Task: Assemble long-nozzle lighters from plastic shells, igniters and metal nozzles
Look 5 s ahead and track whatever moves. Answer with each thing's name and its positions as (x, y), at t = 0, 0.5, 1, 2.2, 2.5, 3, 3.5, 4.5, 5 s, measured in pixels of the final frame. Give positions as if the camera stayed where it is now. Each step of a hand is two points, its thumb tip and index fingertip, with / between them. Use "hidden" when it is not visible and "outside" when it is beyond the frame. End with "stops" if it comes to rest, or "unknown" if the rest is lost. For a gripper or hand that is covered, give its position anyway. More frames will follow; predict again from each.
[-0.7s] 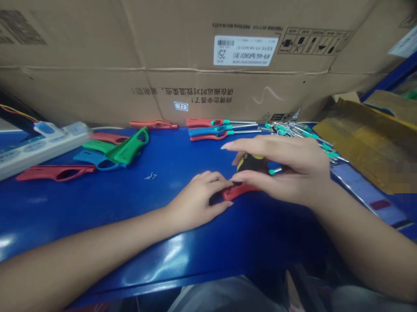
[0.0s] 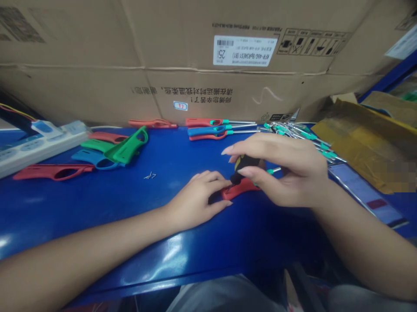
black and yellow screwdriver: hidden hidden hidden hidden (304, 111) (296, 149) (295, 149) (301, 153) (301, 153)
red long-nozzle lighter: (245, 186) (245, 188) (245, 185) (247, 187) (234, 180) (219, 145) (218, 140) stops
green plastic shell half: (129, 148) (129, 148) (129, 148) (129, 148) (129, 148) (129, 148) (129, 148) (126, 132) (210, 183)
green plastic shell half: (128, 145) (128, 145) (128, 145) (128, 145) (128, 145) (128, 145) (128, 145) (125, 128) (210, 180)
left hand: (232, 203)/(235, 189) (232, 203)/(236, 188) (232, 202)/(234, 191) (229, 201)/(235, 184) (211, 198)/(217, 183) (197, 151)/(199, 146) (198, 147)/(198, 140) (129, 143)/(135, 133) (207, 189)/(217, 175)
right hand: (242, 168)/(225, 157) (236, 171)/(225, 153) (244, 166)/(220, 149) (261, 130)/(262, 130) (280, 122)/(285, 124) (294, 161)/(283, 158) (291, 161)/(282, 157) (266, 142)/(266, 147) (231, 192)/(225, 184)

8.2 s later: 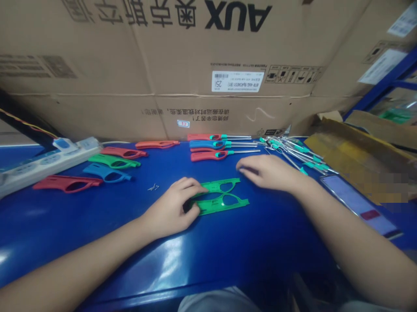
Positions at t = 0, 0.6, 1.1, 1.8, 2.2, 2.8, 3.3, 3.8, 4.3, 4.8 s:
metal nozzle with teal collar and wired igniter: hidden hidden hidden hidden (297, 144) (237, 177) (235, 194) stops
left hand: (196, 204)/(210, 194) (192, 202)/(206, 193) (191, 202)/(205, 194) (191, 201)/(205, 193) (191, 202)/(204, 194) (195, 204)/(199, 193) (207, 206)/(212, 203) (207, 206)/(210, 203) (206, 201)/(213, 198) (202, 195)/(208, 185)
right hand: (244, 171)/(239, 172) (293, 159)/(295, 159) (287, 146)/(295, 150) (296, 160)/(292, 153) (295, 148)/(295, 145) (233, 180)/(232, 181) (231, 198)/(226, 201) (233, 198)/(236, 202) (235, 199)/(233, 201) (237, 202)/(225, 193)

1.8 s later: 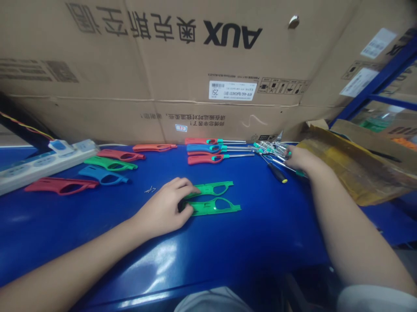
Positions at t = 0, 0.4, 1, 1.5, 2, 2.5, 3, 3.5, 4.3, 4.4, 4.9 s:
metal nozzle with teal collar and wired igniter: hidden (288, 149) (232, 179) (229, 196) (229, 197) (231, 195) (231, 196) (229, 198) (231, 198) (231, 195) (231, 193)
left hand: (187, 203)/(201, 195) (187, 204)/(200, 196) (191, 206)/(195, 195) (203, 208)/(207, 205) (203, 207)/(206, 204) (202, 202)/(209, 199) (198, 196)/(204, 187) (197, 195)/(203, 188) (200, 197)/(203, 193) (200, 200)/(204, 194) (200, 205)/(203, 195)
right hand: (287, 164)/(283, 158) (286, 153)/(286, 150) (227, 183)/(227, 184) (226, 199)/(221, 203) (228, 199)/(231, 204) (229, 200)/(227, 202) (231, 202)/(220, 194) (229, 201)/(223, 197) (229, 200)/(233, 201) (230, 197)/(233, 197) (230, 196)/(235, 196)

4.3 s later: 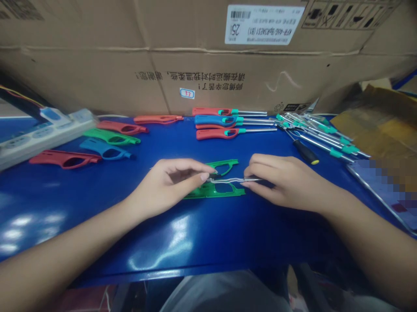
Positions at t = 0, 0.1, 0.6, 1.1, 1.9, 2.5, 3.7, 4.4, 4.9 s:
metal nozzle with teal collar and wired igniter: (250, 180) (250, 176) (250, 174) (248, 187) (242, 182) (246, 193) (245, 197) (251, 197) (250, 195)
left hand: (211, 177)/(216, 173) (212, 181)/(216, 174) (211, 186)/(216, 175) (214, 176)/(213, 170) (222, 203)/(222, 200) (224, 183)/(220, 199) (228, 201)/(220, 216) (224, 215)/(227, 217) (225, 209)/(227, 208)
right hand: (246, 182)/(250, 183) (247, 178)/(251, 178) (247, 178)/(253, 177) (248, 186)/(233, 191) (238, 184)/(233, 185) (235, 201)/(233, 205) (230, 209)/(235, 206) (233, 216)/(245, 223) (235, 211)/(238, 212)

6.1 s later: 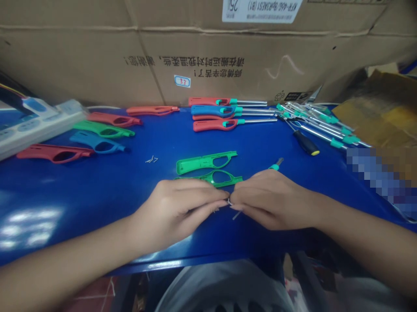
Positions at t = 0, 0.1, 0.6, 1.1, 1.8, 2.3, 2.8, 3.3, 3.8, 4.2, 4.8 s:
left hand: (221, 205)/(231, 203) (219, 208)/(231, 206) (218, 221)/(237, 217) (229, 198)/(234, 190) (228, 198)/(226, 204) (227, 205)/(226, 196) (223, 204)/(226, 197) (221, 201)/(223, 198) (222, 203)/(225, 200) (217, 195)/(218, 194) (216, 193)/(213, 195)
right hand: (237, 206)/(235, 210) (236, 204)/(235, 211) (236, 212)/(246, 216) (240, 198)/(242, 201) (235, 194)/(233, 194) (235, 190)/(230, 191) (236, 193)/(224, 188) (233, 202)/(227, 196) (234, 199)/(233, 198) (237, 195)/(231, 196) (234, 200)/(234, 201)

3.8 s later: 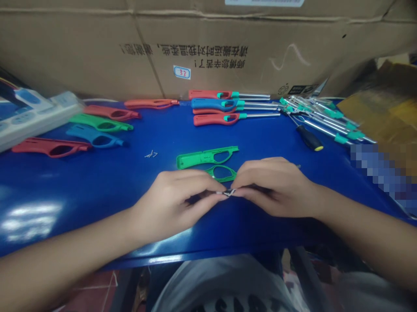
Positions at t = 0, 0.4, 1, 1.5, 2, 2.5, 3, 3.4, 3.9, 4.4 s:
metal nozzle with teal collar and wired igniter: (251, 187) (250, 185) (247, 185) (254, 184) (256, 183) (253, 176) (252, 176) (252, 180) (252, 182) (248, 190)
left hand: (224, 198)/(227, 195) (218, 190)/(219, 190) (217, 188)/(214, 190) (219, 189)/(218, 190) (229, 189)/(225, 174) (231, 183)/(223, 176) (231, 185)/(222, 177) (229, 181)/(224, 173) (226, 186)/(230, 180) (231, 184)/(224, 201)
right hand: (236, 195)/(235, 194) (238, 190)/(233, 191) (236, 195)/(236, 196) (233, 191)/(241, 191) (233, 183)/(243, 185) (237, 174)/(242, 180) (237, 180)/(235, 177) (244, 182)/(231, 185) (236, 186)/(236, 189) (239, 191)/(242, 199)

